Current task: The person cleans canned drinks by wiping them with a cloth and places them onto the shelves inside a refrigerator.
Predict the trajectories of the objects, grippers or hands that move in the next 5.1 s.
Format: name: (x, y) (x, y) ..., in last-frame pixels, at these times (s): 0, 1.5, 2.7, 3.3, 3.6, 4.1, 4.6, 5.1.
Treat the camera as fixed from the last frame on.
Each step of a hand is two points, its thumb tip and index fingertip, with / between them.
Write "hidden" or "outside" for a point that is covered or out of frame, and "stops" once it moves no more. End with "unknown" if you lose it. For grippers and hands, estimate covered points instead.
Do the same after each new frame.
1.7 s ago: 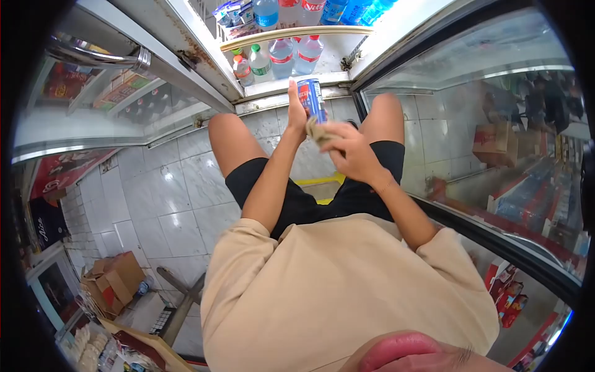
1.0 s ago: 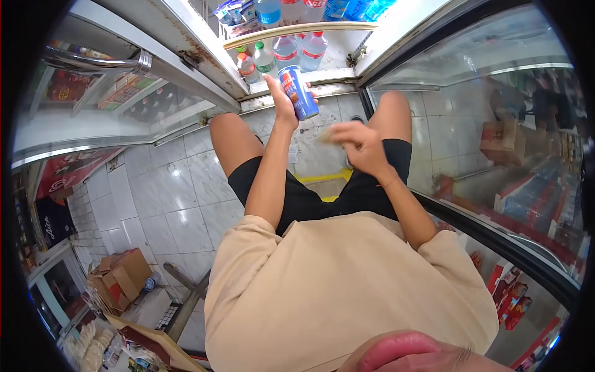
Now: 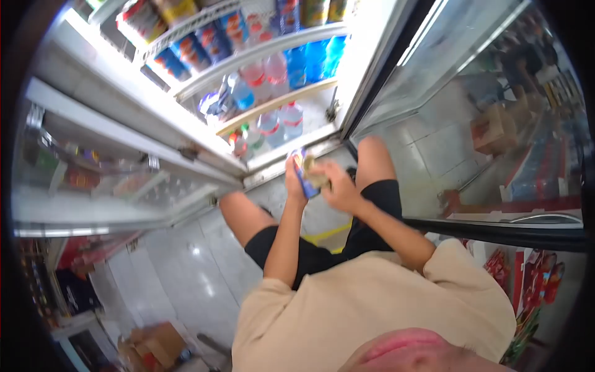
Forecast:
dark blue drink can: (305, 175) (318, 182) (317, 189) (306, 180) (301, 176) (292, 170) (291, 174) (294, 179)
beige wiping cloth: (315, 173) (337, 150) (321, 163) (324, 179) (332, 187) (329, 194) (328, 208) (333, 204)
left hand: (289, 156)/(308, 153) (301, 156)/(323, 160) (298, 159)/(317, 157) (290, 158)/(312, 157) (278, 160)/(299, 156) (272, 157)/(291, 154) (269, 160)/(289, 158) (279, 162)/(295, 158)
right hand: (326, 189)/(313, 171) (340, 177)/(333, 155) (330, 185)/(322, 165) (327, 202)/(319, 176) (331, 204)/(330, 167) (335, 200)/(331, 179) (330, 218)/(323, 202) (341, 209)/(339, 192)

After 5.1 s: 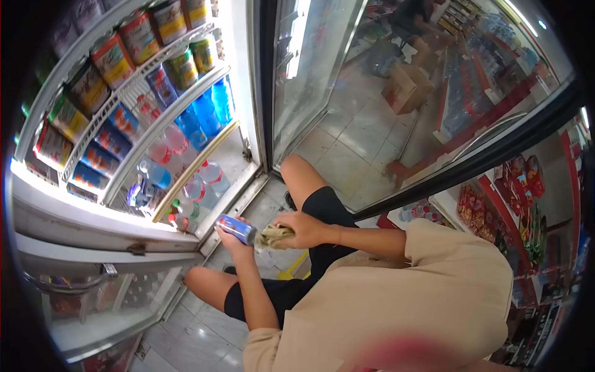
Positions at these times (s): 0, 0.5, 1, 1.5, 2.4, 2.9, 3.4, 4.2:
dark blue drink can: (236, 230) (233, 220) (230, 222) (229, 225) (224, 223) (220, 222) (233, 226) (235, 212)
beige wiping cloth: (273, 237) (250, 228) (249, 229) (243, 231) (232, 224) (264, 226) (234, 221) (260, 245)
left hand: (216, 221)/(228, 211) (213, 216)/(228, 209) (214, 225)/(226, 213) (209, 229)/(222, 218) (249, 214)/(237, 209) (232, 215)/(210, 215) (246, 215)/(228, 211) (246, 205)/(239, 206)
right hand: (283, 238)/(273, 224) (259, 227)/(245, 220) (253, 223)/(248, 218) (251, 238)/(240, 230) (253, 226)/(231, 220) (274, 224)/(272, 214) (252, 229)/(230, 216) (264, 246)/(255, 242)

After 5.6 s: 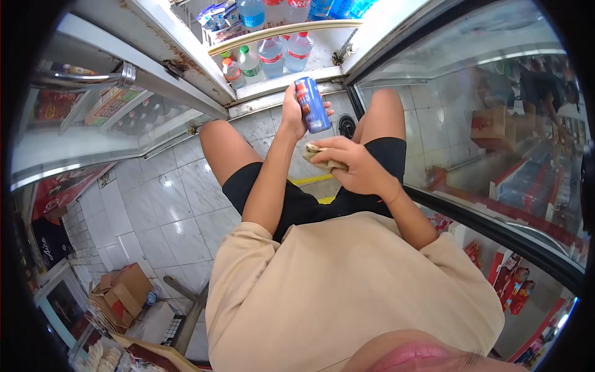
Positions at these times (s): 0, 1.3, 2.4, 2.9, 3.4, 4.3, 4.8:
dark blue drink can: (312, 105) (325, 111) (320, 109) (314, 105) (301, 93) outside outside
beige wiping cloth: (320, 156) (354, 120) (351, 125) (343, 147) (341, 142) outside outside
left hand: (290, 81)/(316, 88) (322, 85)/(335, 94) (305, 84)/(321, 89) (295, 79)/(317, 86) (277, 67)/(302, 72) outside outside
right hand: (338, 169)/(317, 161) (357, 140)/(341, 117) (356, 133)/(343, 116) (348, 156)/(334, 141) (344, 143)/(339, 134) outside outside

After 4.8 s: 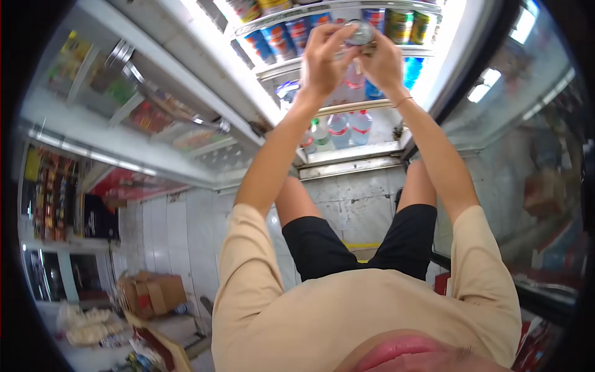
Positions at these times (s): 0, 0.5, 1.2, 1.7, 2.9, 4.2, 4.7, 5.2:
dark blue drink can: (357, 37) (349, 23) (348, 20) (349, 21) (350, 27) stops
beige wiping cloth: (368, 47) (359, 36) (355, 28) (359, 33) (338, 45) (358, 157) (366, 147) (399, 182)
light blue and orange drink can: (320, 21) (320, 21) (320, 21) (320, 21) (320, 28) (345, 127) (369, 182) (377, 173)
left hand: (355, 51)/(353, 28) (349, 30)/(342, 18) (341, 34)/(336, 25) (339, 34)/(332, 24) (325, 37)/(311, 29) (327, 125)/(347, 124) (358, 163)/(373, 162) (376, 161)/(388, 163)
right hand: (352, 49)/(360, 27) (345, 36)/(358, 31) (340, 30)/(363, 33) (342, 32)/(362, 21) (322, 44)/(332, 25) (342, 146)/(351, 128) (370, 161)/(366, 146) (394, 190)/(398, 174)

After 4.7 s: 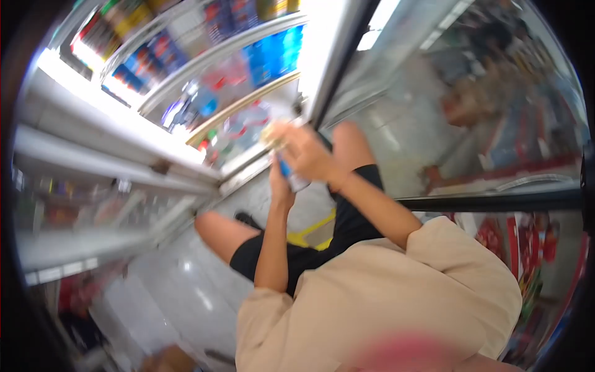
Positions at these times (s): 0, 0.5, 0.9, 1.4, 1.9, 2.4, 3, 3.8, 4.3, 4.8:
beige wiping cloth: (273, 137) (323, 157) (310, 195) (300, 180) (293, 173) (297, 170) (304, 183) (312, 133) (312, 173) (311, 190)
light blue and orange drink can: (290, 169) (294, 157) (275, 164) (276, 165) (273, 161) (281, 165) (280, 165) (282, 162) (278, 166) (274, 168)
left hand: (271, 156)/(286, 148) (289, 146)/(301, 143) (260, 151)/(270, 149) (258, 158)/(275, 152) (246, 158)/(274, 152) (258, 156)/(285, 149) (262, 153)/(279, 148) (262, 151)/(279, 147) (264, 150)/(277, 149) (257, 153)/(273, 152)
right hand: (283, 149)/(272, 136) (320, 168)/(318, 149) (312, 200)/(302, 189) (308, 187)/(290, 175) (301, 189)/(284, 178) (295, 179)/(290, 158) (302, 193)/(297, 171) (319, 132)/(315, 118) (313, 174)/(302, 161) (311, 196)/(302, 182)

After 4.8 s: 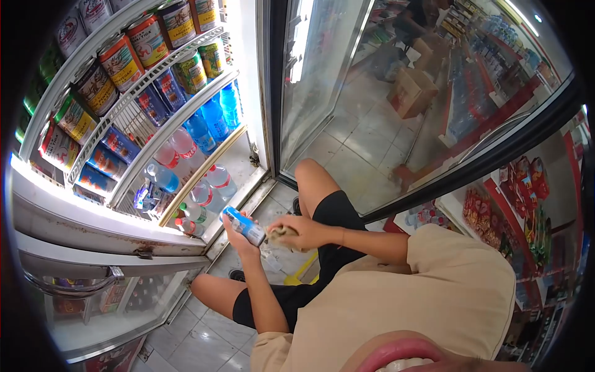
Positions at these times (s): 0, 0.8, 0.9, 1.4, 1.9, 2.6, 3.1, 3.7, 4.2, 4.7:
beige wiping cloth: (280, 237) (263, 208) (260, 217) (261, 213) (280, 211) (263, 207) (274, 232) (282, 238) (275, 234) (243, 216)
light blue and orange drink can: (244, 226) (259, 222) (257, 225) (255, 223) (246, 222) (254, 225) (237, 229) (234, 228) (242, 224) hidden
left hand: (223, 217)/(238, 212) (238, 211)/(251, 201) (238, 211)/(251, 204) (229, 215)/(242, 205) (225, 215)/(237, 207) (228, 215)/(244, 202) (214, 218)/(227, 214) (207, 229)/(223, 217) (231, 214)/(230, 217) (231, 217)/(244, 210)
right hand: (282, 242)/(269, 232) (268, 215)/(254, 195) (268, 222)/(248, 208) (263, 219)/(248, 204) (279, 223)/(268, 203) (265, 217)/(250, 196) (283, 244)/(261, 226) (278, 237)/(272, 231) (269, 233)/(266, 225) (252, 220)/(238, 216)

